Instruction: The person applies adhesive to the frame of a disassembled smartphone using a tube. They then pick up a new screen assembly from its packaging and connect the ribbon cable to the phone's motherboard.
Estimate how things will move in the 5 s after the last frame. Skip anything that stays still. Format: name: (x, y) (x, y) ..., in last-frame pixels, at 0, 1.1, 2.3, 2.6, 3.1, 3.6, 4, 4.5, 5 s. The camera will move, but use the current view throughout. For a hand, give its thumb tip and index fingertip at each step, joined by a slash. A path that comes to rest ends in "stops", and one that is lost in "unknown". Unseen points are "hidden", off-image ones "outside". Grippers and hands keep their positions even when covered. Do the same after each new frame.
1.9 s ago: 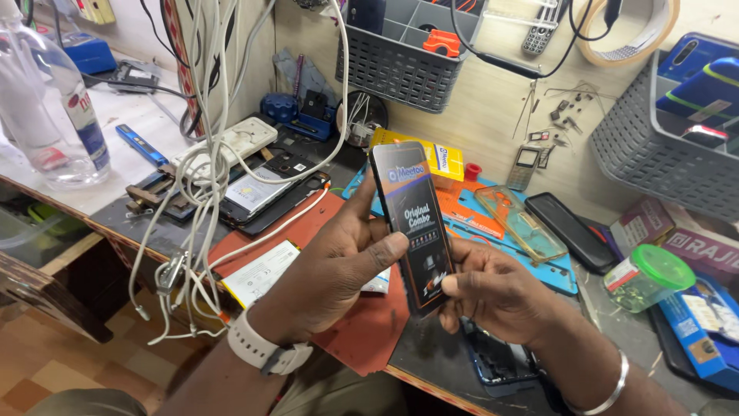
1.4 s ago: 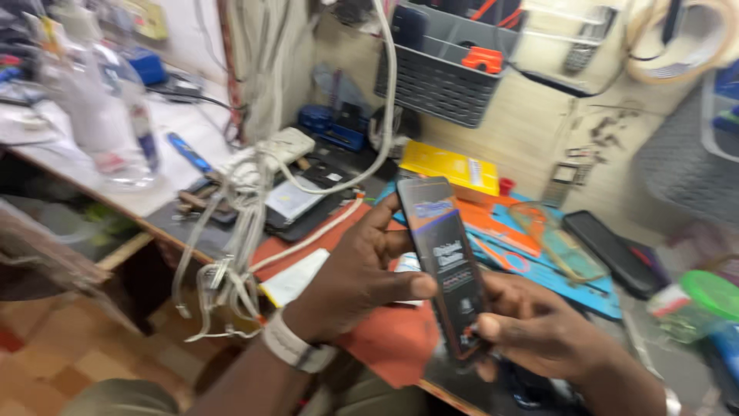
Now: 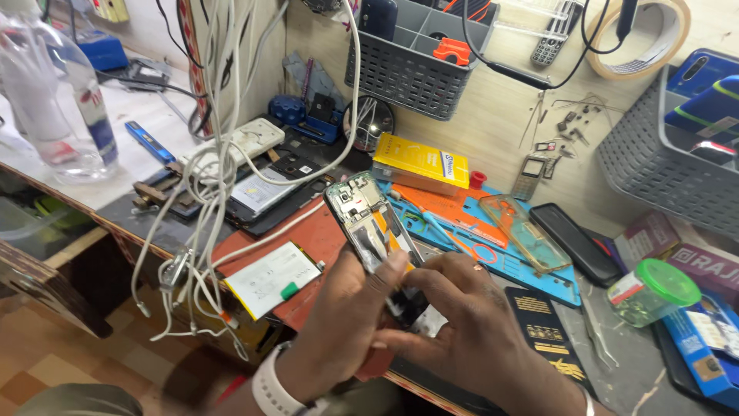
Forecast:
smartphone screen and frame assembly: (379, 247) (412, 320) (407, 323) (407, 322) (407, 323) (407, 321) (404, 320) (408, 322) (412, 325)
left hand: (395, 259)/(411, 249) (417, 308)/(426, 286) (413, 298)/(419, 307) (416, 297)/(418, 311) (419, 298)/(417, 314) (416, 293)/(417, 305) (414, 292)/(414, 303) (416, 296)/(414, 304) (418, 306)/(410, 314)
right hand: (384, 342)/(407, 281) (420, 290)/(421, 266) (422, 294)/(421, 279) (422, 295)/(421, 275) (423, 296)/(426, 277) (418, 293)/(419, 275) (414, 296)/(411, 280) (416, 300)/(409, 280) (415, 303)/(406, 282)

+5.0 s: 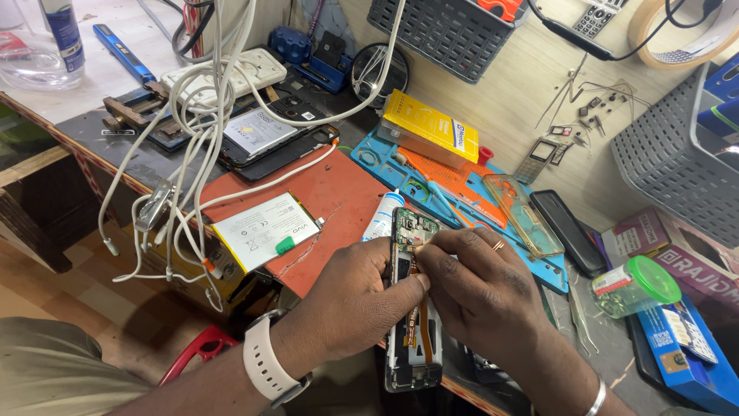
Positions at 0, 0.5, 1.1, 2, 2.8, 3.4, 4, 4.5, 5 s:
smartphone screen and frame assembly: (413, 300) (412, 293) (415, 303) (419, 306) (429, 305) (418, 297) stops
left hand: (422, 281)/(409, 288) (420, 276)/(421, 280) (420, 285)/(411, 296) (422, 290)/(413, 303) (433, 328)/(438, 291) (421, 276)/(430, 286) (416, 276)/(428, 284) (425, 275)/(437, 273) (425, 276)/(432, 279)
right hand: (420, 278)/(416, 254) (447, 256)/(456, 193) (431, 265)/(431, 225) (436, 269)/(431, 228) (446, 265)/(436, 222) (446, 279)/(432, 230) (447, 282)/(431, 241) (449, 270)/(430, 227) (451, 271)/(430, 224)

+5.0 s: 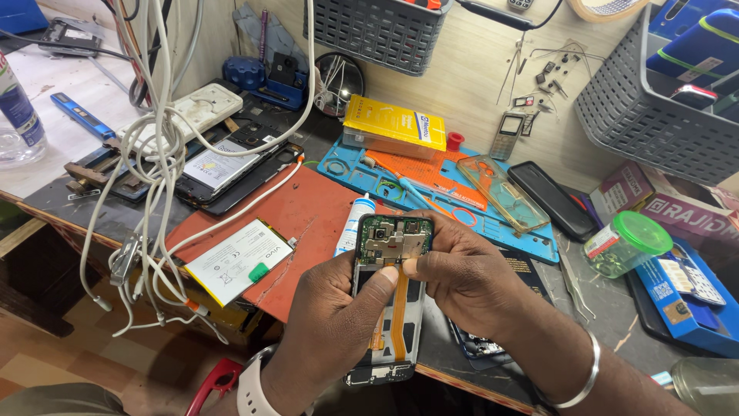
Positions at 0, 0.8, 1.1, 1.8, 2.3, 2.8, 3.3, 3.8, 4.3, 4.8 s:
smartphone screen and frame assembly: (388, 299) (386, 298) (387, 298) (385, 301) (385, 300) (386, 292) (394, 294) (401, 291) (392, 283) (384, 274)
left hand: (389, 274)/(402, 275) (387, 272)/(401, 274) (388, 273)/(400, 278) (386, 274)/(398, 282) (387, 270)/(398, 277) (386, 258)/(397, 278) (393, 260)/(403, 286) (398, 268)/(395, 248) (385, 256)/(388, 241) (351, 230)/(373, 240)
right hand: (413, 265)/(390, 222) (418, 261)/(394, 227) (416, 264)/(390, 228) (410, 259)/(388, 233) (406, 258)/(388, 225) (399, 252)/(386, 210) (403, 246)/(394, 223) (407, 243)/(402, 222) (449, 191)/(418, 202) (509, 290)/(531, 253)

